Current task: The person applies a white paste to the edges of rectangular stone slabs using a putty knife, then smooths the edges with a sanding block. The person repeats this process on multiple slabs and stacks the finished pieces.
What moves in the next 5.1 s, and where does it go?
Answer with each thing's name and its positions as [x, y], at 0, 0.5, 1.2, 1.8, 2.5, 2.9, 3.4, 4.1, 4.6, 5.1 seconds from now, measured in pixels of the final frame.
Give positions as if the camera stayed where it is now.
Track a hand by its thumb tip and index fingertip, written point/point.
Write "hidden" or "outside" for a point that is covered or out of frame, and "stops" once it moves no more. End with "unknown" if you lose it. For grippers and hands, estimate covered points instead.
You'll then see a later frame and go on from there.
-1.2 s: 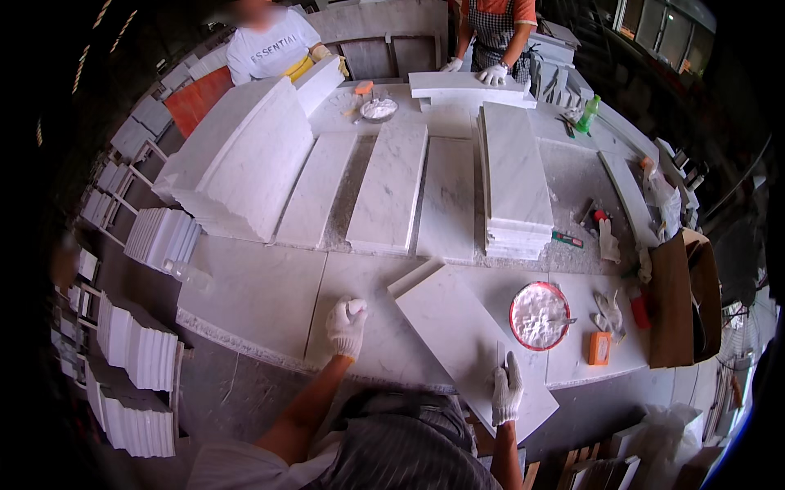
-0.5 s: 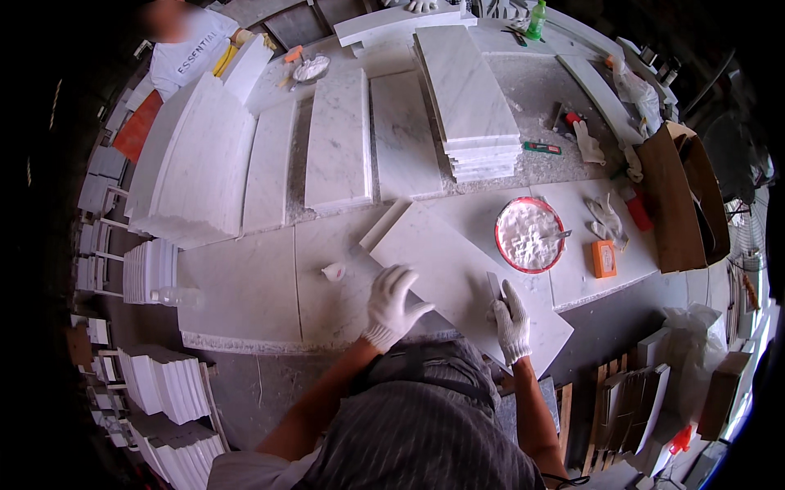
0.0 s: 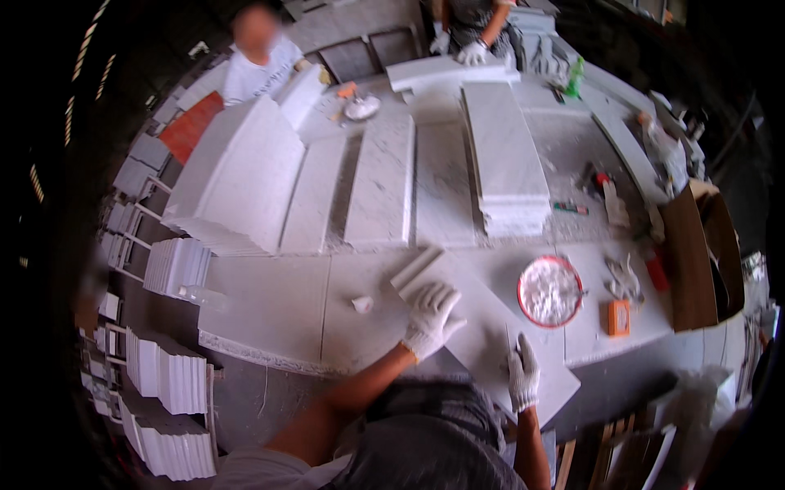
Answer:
flat metal scraper blade: [513, 343] [510, 339] [510, 338] [525, 333] [545, 312] [541, 314] [508, 329] [507, 330] [532, 342] [503, 323]
left hand: [462, 323]/[457, 295] [455, 295]/[450, 277] [451, 289]/[449, 274] [450, 286]/[449, 273] [446, 283]/[445, 273] [447, 283]/[446, 272] [448, 283]/[447, 272] [464, 316]/[459, 286] [459, 342]/[467, 309] [459, 360]/[470, 329]
right hand: [511, 355]/[519, 338] [512, 350]/[514, 341] [504, 345]/[508, 330] [525, 345]/[524, 344] [551, 322]/[555, 315] [548, 324]/[549, 317] [519, 339]/[518, 330] [510, 344]/[515, 330] [533, 355]/[530, 349] [509, 346]/[510, 333]

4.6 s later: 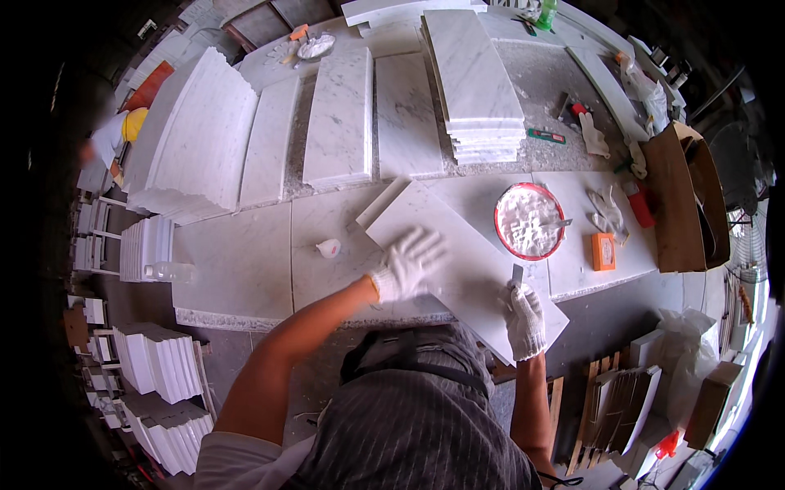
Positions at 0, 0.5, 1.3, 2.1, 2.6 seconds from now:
flat metal scraper blade: [516, 277] [484, 257] [438, 241] [431, 267] [435, 239]
left hand: [437, 279]/[444, 243] [440, 299]/[449, 265] [407, 227]/[402, 204] stops
right hand: [519, 291]/[515, 285] [492, 282]/[492, 267] [458, 258]/[447, 238] [461, 274]/[443, 257] [466, 254]/[448, 238]

